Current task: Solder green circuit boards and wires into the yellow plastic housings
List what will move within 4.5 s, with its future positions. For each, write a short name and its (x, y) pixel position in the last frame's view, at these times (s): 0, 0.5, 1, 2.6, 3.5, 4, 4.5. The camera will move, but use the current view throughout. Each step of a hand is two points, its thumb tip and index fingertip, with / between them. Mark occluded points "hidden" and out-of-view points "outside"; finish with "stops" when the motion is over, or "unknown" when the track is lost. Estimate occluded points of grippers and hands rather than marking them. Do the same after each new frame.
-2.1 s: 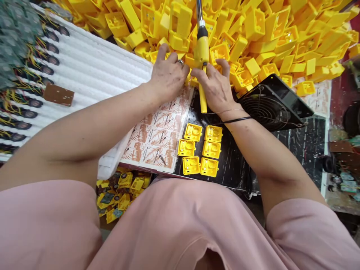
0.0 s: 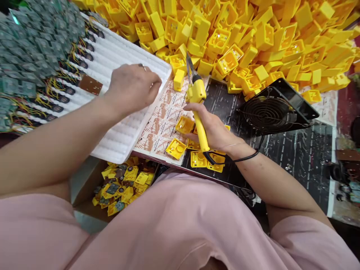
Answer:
yellow soldering iron: (197, 105) (231, 126) (269, 151) hidden (258, 157) (267, 166) (262, 162)
yellow plastic housing: (193, 143) (214, 146) stops
yellow plastic housing: (184, 125) (184, 125) (182, 135) (200, 139) stops
yellow plastic housing: (179, 79) (179, 79) (184, 121) (204, 124) stops
circuit board with wired speaker: (91, 85) (91, 85) (91, 85) (160, 110) (223, 150) (194, 147) hidden
left hand: (165, 84)/(164, 90) (192, 82)/(195, 79) (187, 129)/(191, 115) (172, 105)/(155, 106) (222, 150)/(219, 137) (213, 134)/(205, 138) (192, 123)/(192, 124)

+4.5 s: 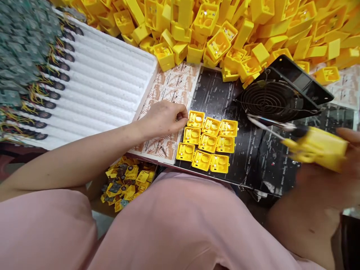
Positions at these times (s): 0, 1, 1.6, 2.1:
yellow soldering iron: (257, 160) (247, 153) (241, 148) (255, 151)

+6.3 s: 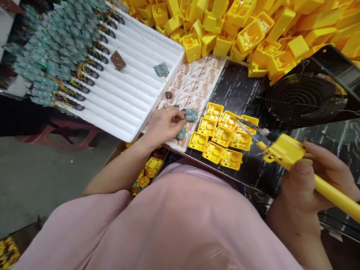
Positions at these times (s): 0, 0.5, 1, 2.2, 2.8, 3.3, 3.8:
yellow soldering iron: (307, 170) (299, 166) (283, 165) (271, 167) (271, 173) (262, 175) (277, 169)
left hand: (184, 121)/(182, 121) (194, 124)/(194, 126) (196, 125)/(195, 130) (197, 115)/(191, 128) (198, 125)/(194, 128) stops
right hand: (293, 162)/(311, 149) (314, 167)/(301, 144) (261, 157)/(286, 142) (247, 155)/(251, 158) (243, 162)/(248, 158) (235, 161)/(244, 167) (253, 159)/(269, 147)

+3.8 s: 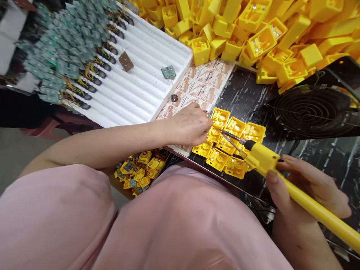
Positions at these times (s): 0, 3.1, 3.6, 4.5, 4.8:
yellow soldering iron: (284, 182) hidden (284, 190) (277, 183) (280, 183)
circuit board with wired speaker: (169, 72) (198, 115) (199, 115) hidden hidden
left hand: (203, 131)/(199, 133) (196, 135)/(189, 138) (200, 136)/(193, 134) (202, 125)/(196, 126) (202, 124)/(196, 127)

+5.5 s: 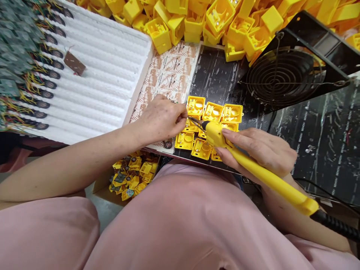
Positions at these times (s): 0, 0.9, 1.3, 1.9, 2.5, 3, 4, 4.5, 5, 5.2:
yellow soldering iron: (247, 161) (266, 164) (250, 186) (245, 199) (261, 167) (271, 145) (284, 153) (291, 158) (275, 160) (273, 158)
left hand: (182, 116)/(181, 119) (177, 119)/(176, 124) (173, 138)/(171, 144) (177, 140)/(171, 144) (179, 142)/(174, 146) (65, 10)/(65, 39) (193, 99)/(190, 104) (202, 105)/(200, 108) (199, 111)/(195, 113) (200, 112)/(196, 114)
right hand: (217, 148)/(218, 135) (241, 150)/(255, 135) (232, 173)/(238, 159) (217, 180)/(222, 184) unknown

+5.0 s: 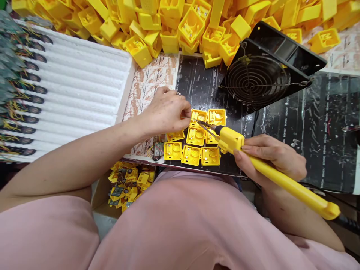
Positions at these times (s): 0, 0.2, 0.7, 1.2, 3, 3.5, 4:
yellow soldering iron: (256, 161) (254, 160) (253, 161) (273, 153) hidden hidden (305, 153)
circuit board with wired speaker: hidden hidden hidden hidden hidden outside (204, 139)
left hand: (185, 118)/(182, 120) (186, 119)/(183, 121) (188, 118)/(185, 120) (186, 118)/(183, 120) (154, 77)/(158, 88) outside (233, 136)/(221, 138)
right hand: (231, 148)/(240, 156) (228, 145)/(237, 152) (224, 148)/(235, 153) (244, 139)/(262, 122) unknown

